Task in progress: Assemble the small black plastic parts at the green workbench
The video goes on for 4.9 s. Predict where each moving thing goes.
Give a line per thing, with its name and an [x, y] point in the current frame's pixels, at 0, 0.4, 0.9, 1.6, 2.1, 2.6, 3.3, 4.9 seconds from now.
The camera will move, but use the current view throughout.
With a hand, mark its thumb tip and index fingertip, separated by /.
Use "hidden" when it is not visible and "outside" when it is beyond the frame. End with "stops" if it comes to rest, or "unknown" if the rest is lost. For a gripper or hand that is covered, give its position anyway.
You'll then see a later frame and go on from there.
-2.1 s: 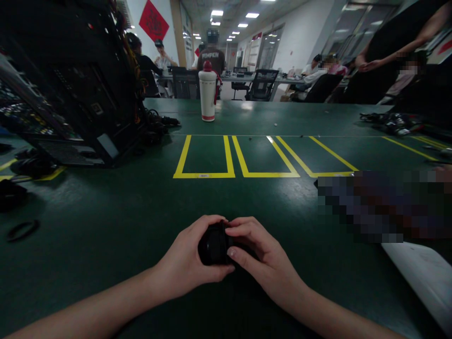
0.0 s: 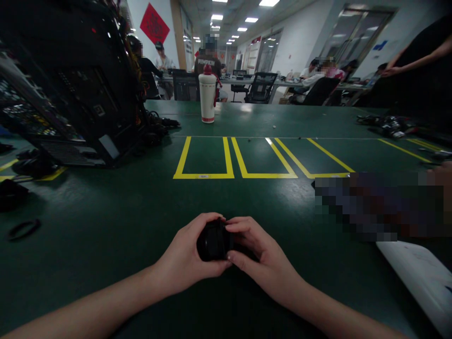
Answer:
black round plastic housing: [210, 241] [210, 241] [211, 245] [177, 257] [160, 268] [212, 325] hidden outside
black plastic threaded ring: [230, 240] [231, 238] [243, 241] [247, 261] [249, 264] hidden hidden hidden
left hand: [227, 261]/[225, 220] [227, 261]/[224, 220] [226, 262]/[225, 220] [186, 270]/[197, 229] [179, 277]/[178, 232] outside/[238, 287] unknown
right hand: [232, 256]/[226, 234] [232, 254]/[229, 226] [249, 242]/[241, 220] [269, 300]/[250, 221] [255, 289]/[243, 233] outside/[226, 254] unknown

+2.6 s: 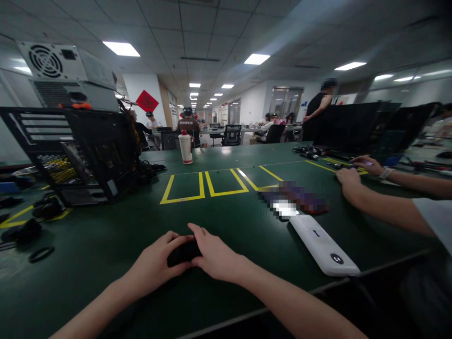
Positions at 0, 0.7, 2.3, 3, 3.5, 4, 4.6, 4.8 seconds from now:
black round plastic housing: [180, 254] hidden [97, 294] [183, 214] [184, 213] [185, 214] stops

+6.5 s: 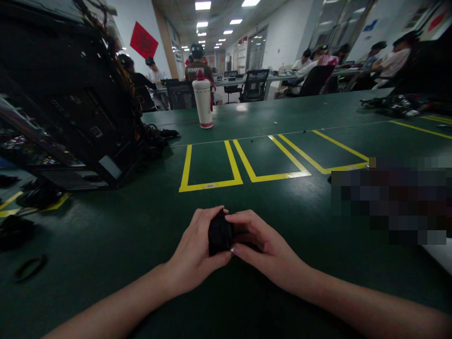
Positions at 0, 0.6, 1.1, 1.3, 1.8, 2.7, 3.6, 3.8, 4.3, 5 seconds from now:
right hand: [236, 250]/[227, 222] [237, 250]/[226, 221] [241, 243]/[224, 226] [239, 242]/[226, 219] [238, 244]/[228, 220] [238, 244]/[226, 238] [237, 248]/[223, 226] [237, 252]/[223, 242] [239, 251]/[224, 237] [240, 250]/[223, 237]

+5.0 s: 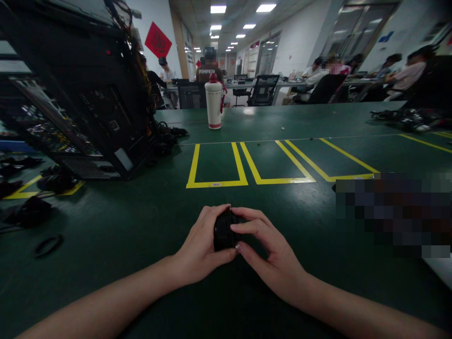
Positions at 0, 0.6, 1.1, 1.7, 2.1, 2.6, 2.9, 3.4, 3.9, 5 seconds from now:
right hand: [245, 244]/[231, 230] [244, 248]/[231, 231] [243, 242]/[232, 219] [244, 242]/[232, 217] [243, 234]/[233, 226] [244, 242]/[233, 221] [243, 237]/[234, 223] [244, 243]/[232, 217] [243, 236]/[233, 220] [242, 235]/[231, 211]

